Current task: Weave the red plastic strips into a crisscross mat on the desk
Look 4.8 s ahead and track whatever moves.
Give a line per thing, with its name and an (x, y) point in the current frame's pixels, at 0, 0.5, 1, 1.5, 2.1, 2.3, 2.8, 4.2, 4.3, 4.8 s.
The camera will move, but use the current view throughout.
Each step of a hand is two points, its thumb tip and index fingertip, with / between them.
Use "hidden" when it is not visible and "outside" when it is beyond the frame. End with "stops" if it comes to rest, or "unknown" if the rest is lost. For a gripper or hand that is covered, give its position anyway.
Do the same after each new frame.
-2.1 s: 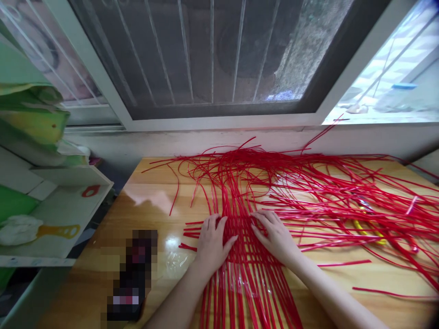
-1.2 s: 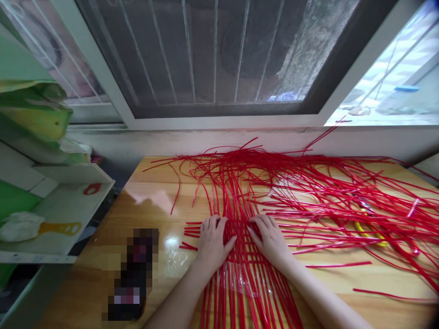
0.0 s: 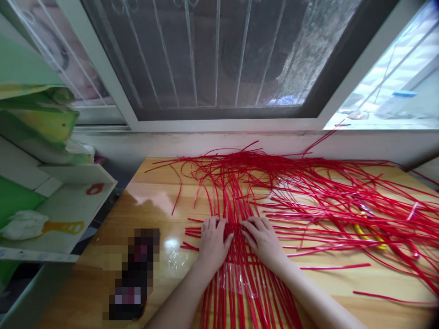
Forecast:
left hand: (231, 233)/(229, 222) (236, 236)/(239, 224) (246, 245)/(246, 222) (251, 240)/(249, 222) (244, 230)/(247, 219) (245, 230)/(248, 218) (243, 231)/(246, 221) (253, 244)/(252, 220) (254, 245)/(253, 220) (258, 242)/(256, 223)
right hand: (246, 231)/(240, 223) (246, 230)/(240, 223) (247, 231)/(244, 221) (263, 226)/(255, 218) (256, 231)/(246, 219) (255, 231)/(245, 218) (249, 231)/(241, 216) (282, 223)/(279, 221) (274, 226)/(270, 224) (259, 219)/(260, 218)

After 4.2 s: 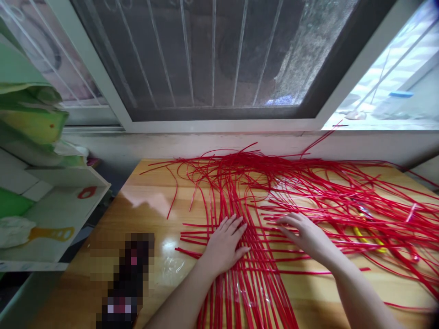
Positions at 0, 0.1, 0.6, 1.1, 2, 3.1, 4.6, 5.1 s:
left hand: (250, 249)/(249, 224) (251, 250)/(250, 223) (256, 247)/(254, 227) (257, 246)/(256, 227) (259, 250)/(258, 229) (265, 234)/(258, 220) (259, 230)/(255, 213) (261, 230)/(252, 209)
right hand: (280, 226)/(277, 224) (271, 230)/(268, 227) (256, 222)/(257, 221) (268, 231)/(262, 227) (264, 231)/(260, 226) (270, 249)/(266, 228) (268, 219)/(268, 222) (264, 220)/(261, 222)

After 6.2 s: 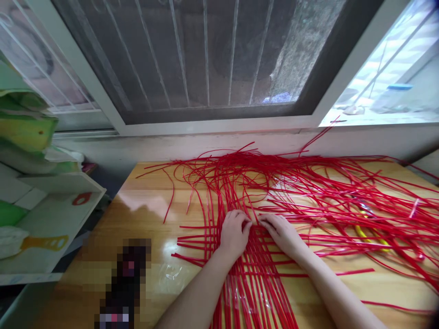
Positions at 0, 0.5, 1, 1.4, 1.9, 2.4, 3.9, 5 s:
left hand: (251, 222)/(252, 223) (246, 222)/(247, 224) (242, 213)/(248, 214) (248, 217)/(247, 211) (243, 219)/(250, 215) (239, 215)/(238, 204) (240, 215)/(238, 213) (242, 217)/(241, 215)
right hand: (262, 222)/(257, 221) (262, 223)/(255, 214) (254, 222)/(250, 223) (255, 219)/(255, 228) (253, 222)/(248, 222) (254, 226)/(248, 215) (251, 224)/(248, 223) (248, 217)/(248, 219)

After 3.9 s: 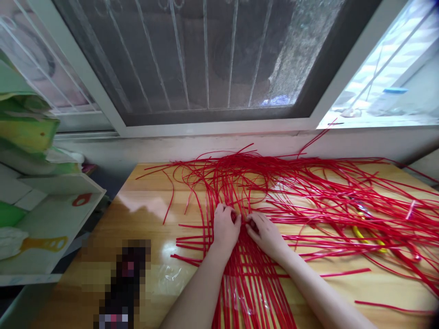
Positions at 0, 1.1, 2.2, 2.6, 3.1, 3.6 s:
left hand: (239, 216)/(237, 214) (241, 218)/(239, 217) (236, 215)/(237, 206) (230, 211)/(230, 205) (234, 220)/(237, 214) (231, 211)/(233, 210)

